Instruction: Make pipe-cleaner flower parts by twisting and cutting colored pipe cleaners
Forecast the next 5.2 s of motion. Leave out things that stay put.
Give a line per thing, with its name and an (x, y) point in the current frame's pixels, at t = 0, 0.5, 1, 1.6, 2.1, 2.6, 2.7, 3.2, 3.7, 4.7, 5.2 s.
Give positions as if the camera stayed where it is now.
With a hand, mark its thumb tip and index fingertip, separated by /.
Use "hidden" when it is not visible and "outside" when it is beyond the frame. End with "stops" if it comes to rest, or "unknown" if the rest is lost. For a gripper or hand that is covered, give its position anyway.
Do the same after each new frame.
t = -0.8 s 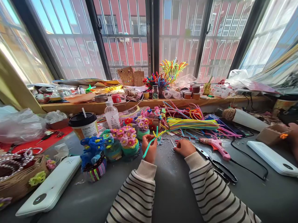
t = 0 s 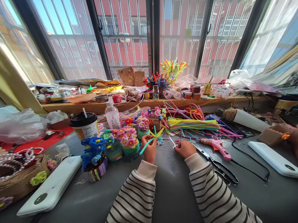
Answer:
yellow and teal pipe-cleaner flower piece: (155, 138) (156, 137) (157, 136) (158, 137) (158, 136) (158, 137) (159, 137) (163, 139) stops
left hand: (157, 138)/(151, 137) (158, 138)/(152, 137) (159, 140)/(154, 137) (158, 140)/(154, 136) (158, 140)/(154, 137) (158, 138)/(151, 138) (158, 138)/(151, 138) (163, 140)/(156, 138) (164, 141)/(158, 138) (164, 142)/(157, 140) (165, 142)/(159, 140)
right hand: (176, 147)/(178, 150) (166, 149)/(171, 151) (166, 150)/(172, 152) (168, 150)/(172, 152) (169, 149)/(172, 152) (174, 148)/(176, 151) (174, 147)/(175, 148) (169, 143)/(167, 141) (171, 142)/(169, 141) (169, 145)/(166, 145) (169, 146)/(166, 147)

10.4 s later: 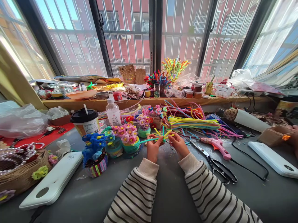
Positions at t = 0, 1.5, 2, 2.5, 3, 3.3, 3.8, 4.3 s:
right hand: (169, 137)/(168, 135) (170, 138)/(169, 136) (170, 137)/(170, 137) (169, 138)/(170, 138) (169, 142)/(164, 141) (169, 142)/(165, 142) (169, 142)/(166, 143) (169, 139)/(169, 141)

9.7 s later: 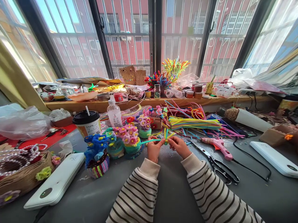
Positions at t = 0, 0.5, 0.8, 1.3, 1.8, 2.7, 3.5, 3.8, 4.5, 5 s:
left hand: (166, 139)/(161, 139) (167, 139)/(162, 139) (166, 139)/(162, 138) (166, 140)/(160, 138) (166, 140)/(159, 139) (165, 139)/(158, 138) (167, 140)/(161, 138) (165, 139)/(160, 138) (160, 136)/(163, 137) (167, 140)/(166, 139)
right hand: (168, 140)/(169, 143) (168, 140)/(170, 145) (170, 137)/(171, 141) (171, 138)/(170, 139) (171, 138)/(170, 137) (171, 139)/(171, 139) (172, 138)/(175, 136) (176, 134)/(173, 139) (173, 138)/(171, 137) (171, 140)/(169, 137)

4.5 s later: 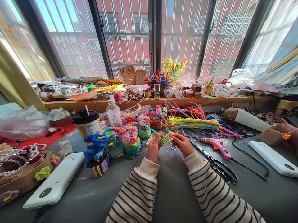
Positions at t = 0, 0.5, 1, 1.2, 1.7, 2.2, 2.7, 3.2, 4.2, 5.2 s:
yellow and teal pipe-cleaner flower piece: (163, 140) (168, 139) (169, 141) (169, 142) (166, 140) stops
left hand: (160, 135)/(163, 137) (166, 139)/(166, 139) (169, 142)/(169, 144) (170, 145)/(169, 147) (166, 140)/(165, 142) (165, 140)/(162, 140) (167, 142)/(166, 143) stops
right hand: (173, 138)/(170, 136) (171, 139)/(168, 136) (171, 138)/(171, 140) (171, 140)/(171, 142) (172, 138)/(170, 138) (171, 141)/(169, 137) (172, 138)/(172, 137) (170, 141)/(168, 140) (170, 143)/(166, 143) (170, 141)/(170, 145)

